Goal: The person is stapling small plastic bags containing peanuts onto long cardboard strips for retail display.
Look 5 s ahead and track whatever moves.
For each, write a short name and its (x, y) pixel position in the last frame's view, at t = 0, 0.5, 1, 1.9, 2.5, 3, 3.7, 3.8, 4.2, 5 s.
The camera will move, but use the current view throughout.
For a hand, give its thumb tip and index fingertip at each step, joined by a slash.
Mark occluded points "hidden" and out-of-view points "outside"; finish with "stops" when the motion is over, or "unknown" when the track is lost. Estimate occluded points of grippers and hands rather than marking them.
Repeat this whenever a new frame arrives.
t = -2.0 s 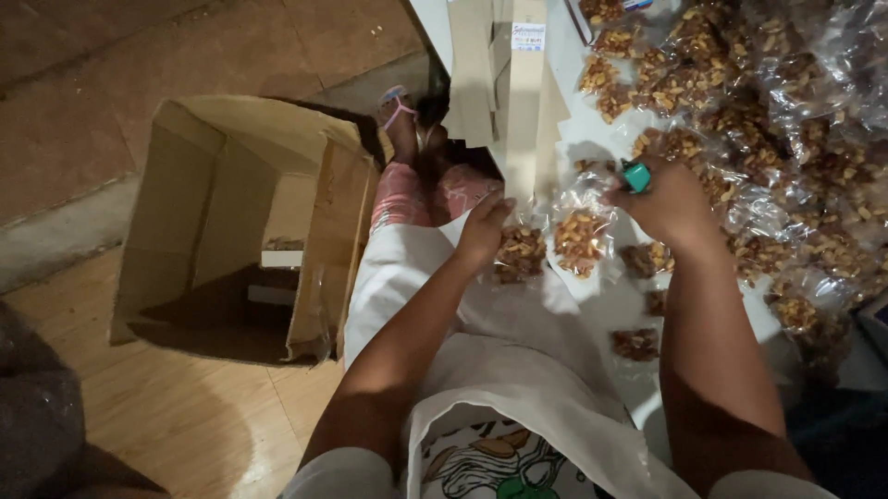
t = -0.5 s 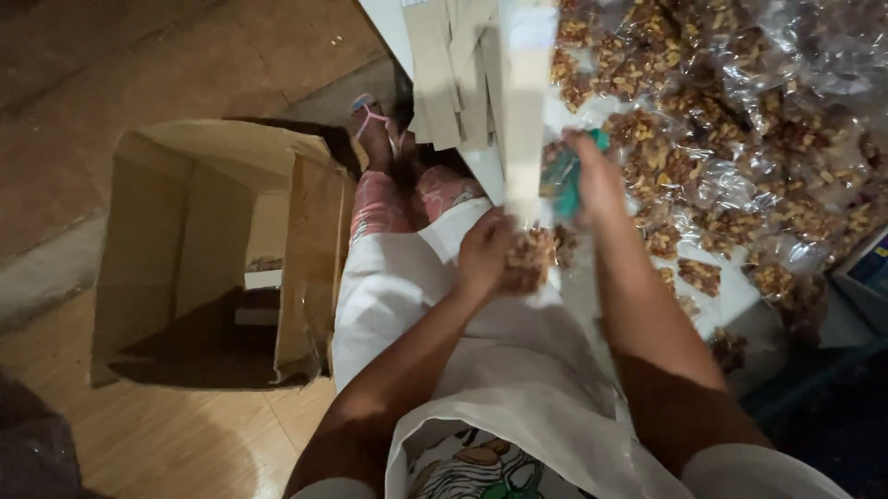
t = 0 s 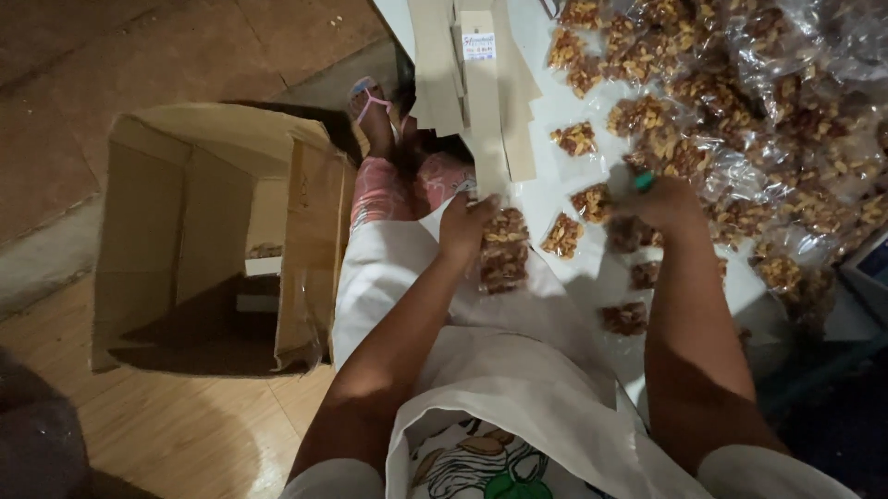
green stapler: (641, 182) (623, 195) (569, 167) (638, 144) (632, 173) (560, 174) (539, 153) (557, 129) (585, 153) (592, 153)
long labelled cardboard strip: (487, 150) (506, 144) (524, 135) (526, 175) (502, 167) (518, 160) (526, 165) (511, 177) (503, 178) (519, 164)
small bag of peanuts: (594, 204) (586, 214) (531, 217) (543, 233) (512, 230) hidden hidden hidden hidden hidden
small bag of peanuts: (574, 139) (574, 139) (574, 139) (574, 139) (580, 186) (524, 220) (530, 217) (522, 218) (512, 218) hidden
small bag of peanuts: hidden hidden hidden hidden hidden (628, 117) (628, 117) (628, 117) (608, 120) (524, 206)
left hand: (498, 194)/(475, 194) (496, 186)/(497, 189) (510, 189)/(515, 178) (521, 201)/(517, 195) (507, 200)/(494, 205) (498, 192)/(500, 183) (513, 202)/(509, 181) (499, 196)/(496, 193) (500, 188)/(488, 197) (507, 181)/(507, 170)
right hand: (614, 215)/(636, 203) (606, 224)/(601, 209) (534, 187)/(547, 169) (612, 137)/(625, 134) (603, 183)/(601, 174) (536, 193)/(540, 186) (553, 95)/(541, 109) (555, 94)/(560, 103) (572, 164)/(591, 152) (576, 130)/(573, 126)

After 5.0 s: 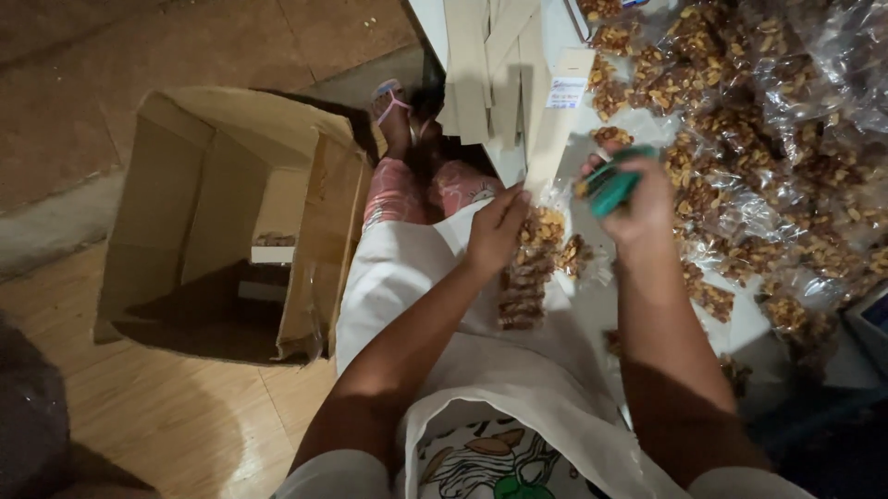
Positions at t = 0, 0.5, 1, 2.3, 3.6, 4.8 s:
green stapler: (616, 180) (579, 174) (674, 133) (617, 140) (585, 140) (665, 152)
long labelled cardboard strip: (541, 183) (552, 190) (528, 187) (546, 184) (533, 188) (529, 201)
small bag of peanuts: (612, 140) (612, 140) (612, 140) (554, 206) hidden hidden
left hand: (528, 198)/(528, 187) (537, 207)/(541, 181) (530, 185)/(521, 195) (533, 182)/(535, 159) (510, 148)/(514, 145) (525, 158)/(523, 153)
right hand: (604, 156)/(600, 152) (610, 126)/(590, 130) (631, 143)/(640, 143) (636, 89)/(619, 106) (552, 157)/(565, 152) (626, 157)/(652, 155)

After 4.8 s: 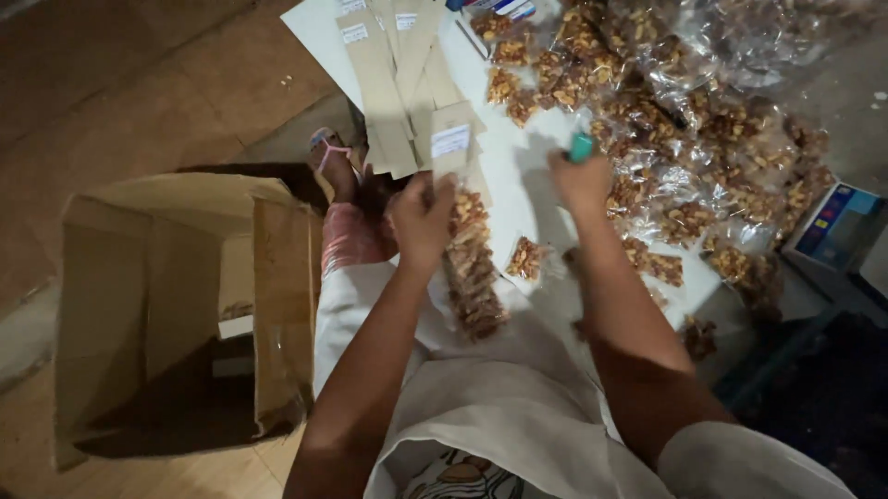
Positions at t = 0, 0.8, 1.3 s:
green stapler: (580, 147) (540, 164) (535, 137)
small bag of peanuts: hidden (489, 219) (478, 195)
left hand: (450, 183)/(448, 179) (456, 162)/(458, 155) (456, 174)/(458, 158)
right hand: (547, 160)/(570, 152) (509, 186)/(513, 168) (503, 122)/(511, 130)

